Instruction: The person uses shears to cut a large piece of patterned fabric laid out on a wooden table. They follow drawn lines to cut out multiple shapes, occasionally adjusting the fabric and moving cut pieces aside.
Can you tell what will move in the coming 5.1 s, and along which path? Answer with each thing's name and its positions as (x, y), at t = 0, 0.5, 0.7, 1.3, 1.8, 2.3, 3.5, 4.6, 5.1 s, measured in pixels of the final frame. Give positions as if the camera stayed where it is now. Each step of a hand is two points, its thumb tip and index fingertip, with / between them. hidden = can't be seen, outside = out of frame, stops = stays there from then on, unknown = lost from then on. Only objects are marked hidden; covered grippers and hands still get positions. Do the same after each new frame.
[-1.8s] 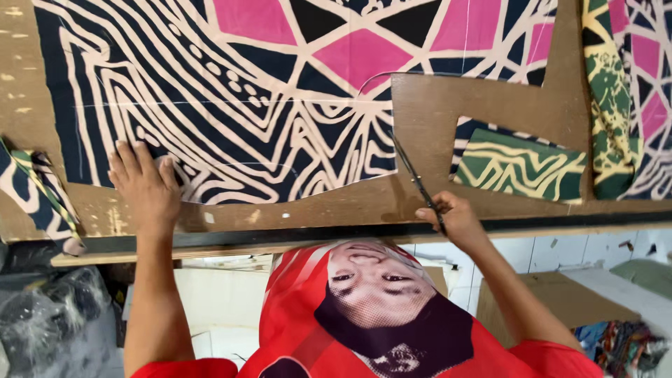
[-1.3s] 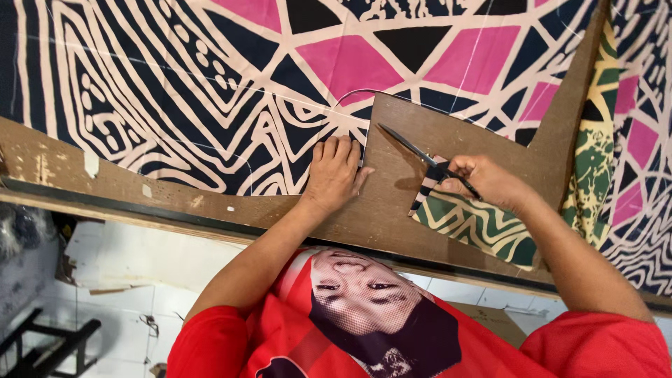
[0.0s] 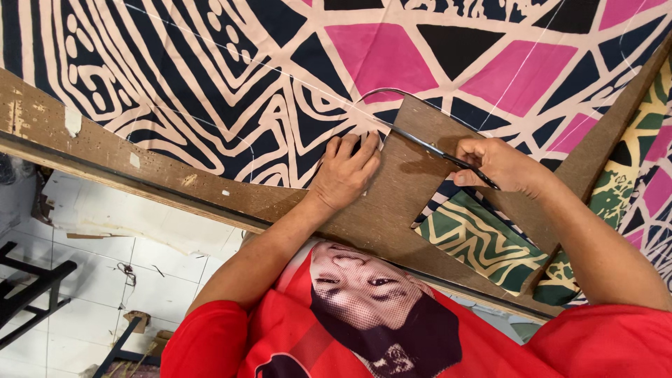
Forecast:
black shears: (441, 153) (431, 147) (428, 145) (416, 139) (409, 131) (416, 135) (394, 124) (342, 96) (303, 79)
left hand: (370, 164)/(373, 150) (372, 163)/(374, 149) (373, 163)/(374, 150) (372, 164)/(373, 151) (372, 164)/(373, 148) (368, 165)/(380, 133) (374, 160)/(384, 131) (373, 160)/(384, 129) (369, 159)/(376, 126)
right hand: (450, 182)/(466, 175) (435, 174)/(453, 169) (432, 174)/(449, 166) (424, 169)/(440, 158) (416, 161)/(435, 151) (425, 170)/(442, 154) (410, 152)/(421, 145) (353, 119)/(365, 117) (317, 102)/(333, 99)

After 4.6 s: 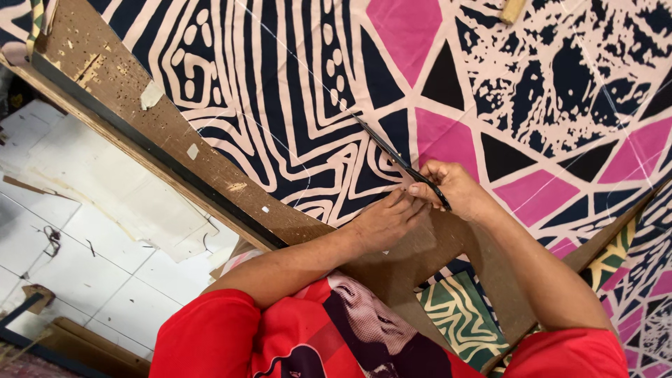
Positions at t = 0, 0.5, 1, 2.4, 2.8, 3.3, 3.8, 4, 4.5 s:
black shears: (404, 165) (380, 140) (355, 117) (277, 42) (241, 8) outside outside (321, 84) (419, 264)
left hand: (408, 225)/(427, 202) (409, 225)/(425, 199) (408, 223)/(424, 200) (401, 225)/(416, 199) (405, 222)/(423, 197) (406, 233)/(422, 200) (401, 231)/(428, 200) (393, 217)/(414, 208) (295, 158)/(280, 117)
right hand: (410, 188)/(417, 188) (388, 165)/(398, 165) (359, 140)/(372, 146) (279, 66)/(303, 77) (245, 28)/(270, 47) outside/(228, 4) (165, 0)/(201, 5) (316, 131)/(336, 124) (402, 273)/(403, 278)

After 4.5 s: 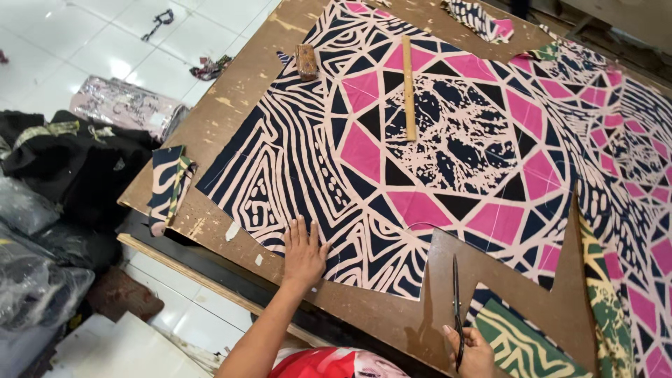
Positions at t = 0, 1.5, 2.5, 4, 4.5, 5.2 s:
black shears: (457, 313) (315, 274) (260, 258) (215, 259) (175, 270) (165, 240)
long navy and cream striped fabric piece: (310, 239) (310, 239) (310, 239) (310, 231) (303, 233) (290, 234)
left hand: (328, 243)/(312, 221) (228, 245)/(233, 239) (221, 185)/(207, 171) (208, 190)/(210, 187) (208, 174)/(215, 169) (187, 198)/(204, 172)
right hand: (447, 327)/(452, 336) (301, 291)/(309, 295) (243, 269)/(248, 278) (189, 273)/(196, 281) (150, 286)/(158, 295) (146, 248)/(147, 261)

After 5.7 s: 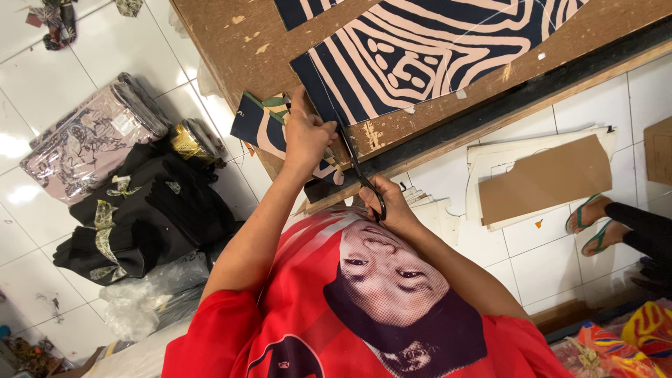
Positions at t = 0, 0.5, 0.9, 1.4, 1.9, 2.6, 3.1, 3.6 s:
black shears: (358, 171) (354, 160) (352, 155) (347, 145) (342, 135) (333, 117) (330, 111) (366, 135)
long navy and cream striped fabric piece: (441, 44) (442, 44) (440, 42) (441, 35) (442, 31) (447, 28) (449, 29) (462, 20)
narrow navy fabric offcut: (312, 86) (311, 84) (309, 81) (308, 82) (306, 81) (304, 81) (305, 80) (286, 103)
left hand: (331, 124)/(302, 85) (330, 120)/(313, 113) (331, 120)/(327, 117) (330, 122)/(326, 115) (329, 124)/(325, 117) (327, 124)/(325, 118) (327, 125)/(324, 118) (296, 149)/(292, 127)
right hand: (360, 189)/(364, 196) (358, 178)/(363, 188) (356, 173)/(361, 186) (350, 165)/(356, 177) (346, 153)/(353, 168) (338, 134)/(344, 148) (334, 130)/(343, 144) (364, 160)/(373, 168)

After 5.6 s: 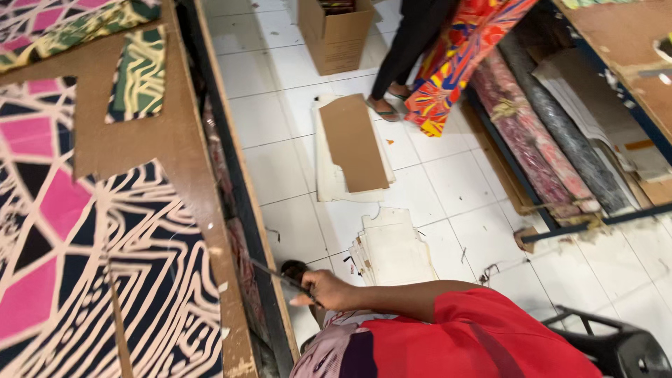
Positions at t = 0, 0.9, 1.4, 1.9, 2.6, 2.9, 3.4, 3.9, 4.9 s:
black shears: (289, 281) (136, 161) (119, 184) (158, 161) (144, 172) (157, 175) (148, 187) (149, 187) (158, 186)
long navy and cream striped fabric piece: (166, 278) (165, 272) (173, 261) (193, 248) (203, 264) stops
left hand: (214, 347)/(195, 342) (207, 377)/(195, 377) unknown
right hand: (295, 299)/(308, 293) (168, 171)/(165, 157) (159, 181)/(150, 172) (187, 165)/(183, 159) (153, 173)/(166, 173) (165, 175)/(178, 176) (158, 186)/(175, 186) (158, 184)/(175, 187) (168, 189)/(182, 188)

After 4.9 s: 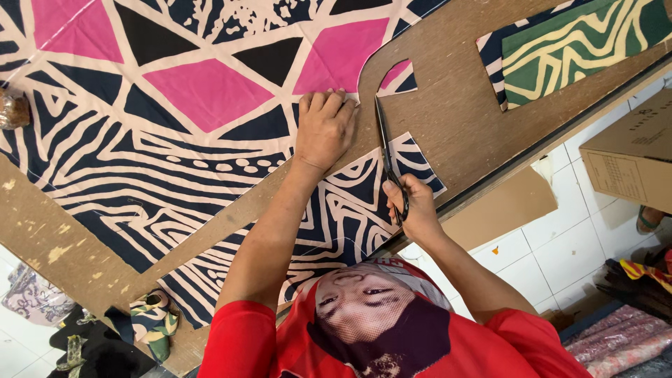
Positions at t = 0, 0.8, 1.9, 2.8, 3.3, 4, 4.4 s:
black shears: (387, 163) (440, 172) (399, 155) (424, 123) (427, 72) (346, 160) (387, 257)
long navy and cream striped fabric piece: (326, 224) (326, 224) (326, 224) (311, 218) (322, 199) (287, 178) (277, 196)
small pink and navy fabric offcut: (398, 79) (316, 154) hidden hidden hidden hidden hidden
left hand: (355, 112)/(352, 99) (300, 176)/(301, 161) (166, 301)/(139, 305) (227, 257)/(202, 243) (232, 269)/(225, 271) (250, 279)/(234, 256) (314, 276)/(305, 261)
right hand: (387, 183)/(392, 194) (430, 190)/(430, 199) (411, 189)/(421, 184) (441, 154)/(448, 143) (454, 100)/(461, 97) (359, 194)/(370, 180) (396, 281)/(407, 277)

